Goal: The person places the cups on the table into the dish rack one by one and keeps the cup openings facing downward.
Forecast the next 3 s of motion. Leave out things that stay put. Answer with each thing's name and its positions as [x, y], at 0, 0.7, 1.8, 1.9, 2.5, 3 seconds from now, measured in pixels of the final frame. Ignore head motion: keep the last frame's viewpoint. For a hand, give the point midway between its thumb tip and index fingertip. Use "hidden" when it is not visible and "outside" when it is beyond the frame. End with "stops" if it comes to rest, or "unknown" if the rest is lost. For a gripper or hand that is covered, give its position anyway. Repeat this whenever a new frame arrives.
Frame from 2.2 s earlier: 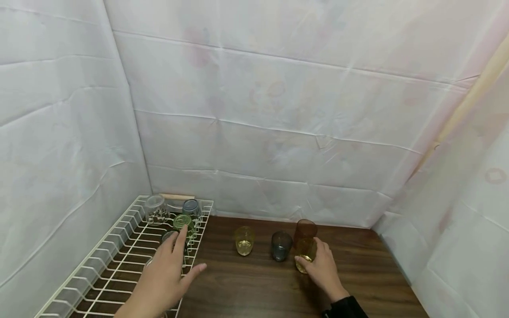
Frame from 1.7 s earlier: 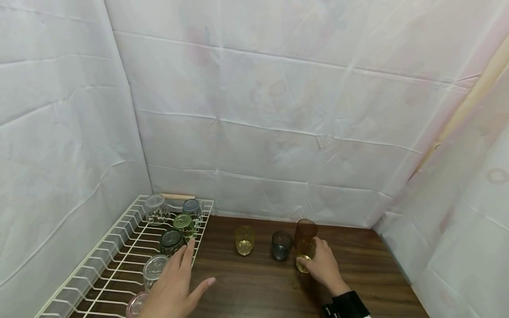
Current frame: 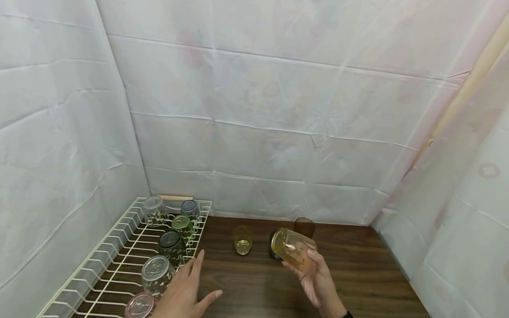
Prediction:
large yellow glass cup: [293, 247] [287, 250] [272, 261] [271, 261] [266, 264] [219, 243]
left hand: [209, 273] [211, 272] [269, 252] [271, 252] [268, 256] [218, 238]
right hand: [302, 247] [295, 250] [277, 258] [276, 259] [274, 262] [268, 259]

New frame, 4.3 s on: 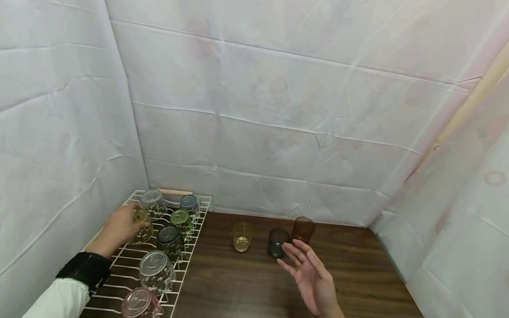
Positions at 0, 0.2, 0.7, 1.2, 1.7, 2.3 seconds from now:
right hand: [301, 248] [300, 248] [299, 250] [295, 251] [290, 245] [279, 237]

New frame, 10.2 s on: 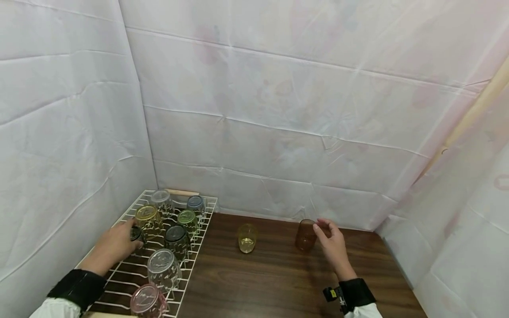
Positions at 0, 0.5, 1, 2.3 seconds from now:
left hand: [134, 236] [133, 227] [159, 222] [173, 224]
right hand: [316, 222] [307, 224] [300, 228] [306, 229]

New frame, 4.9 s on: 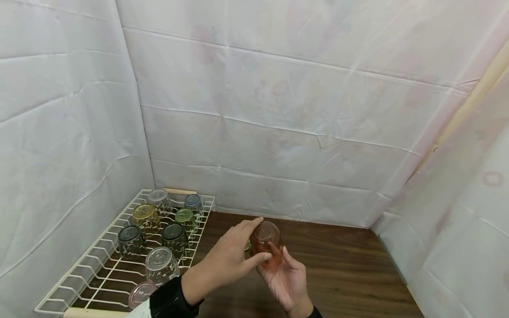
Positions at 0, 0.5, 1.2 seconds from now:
brown glass cup: [267, 243] [265, 243] [212, 231]
left hand: [265, 238] [264, 238] [211, 225]
right hand: [274, 245] [271, 246] [284, 239]

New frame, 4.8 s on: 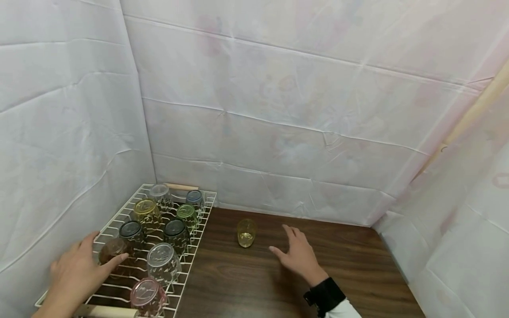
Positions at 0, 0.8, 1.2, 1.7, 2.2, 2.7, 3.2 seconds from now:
small yellow glass cup: [247, 233] [243, 236] [243, 236] [244, 241] [250, 238] [264, 237] [277, 239]
left hand: [107, 244] [149, 248] [154, 251] [157, 251] [156, 250] [160, 250] [163, 251]
right hand: [276, 238] [238, 232] [238, 233] [241, 234] [251, 235] [271, 235] [284, 238]

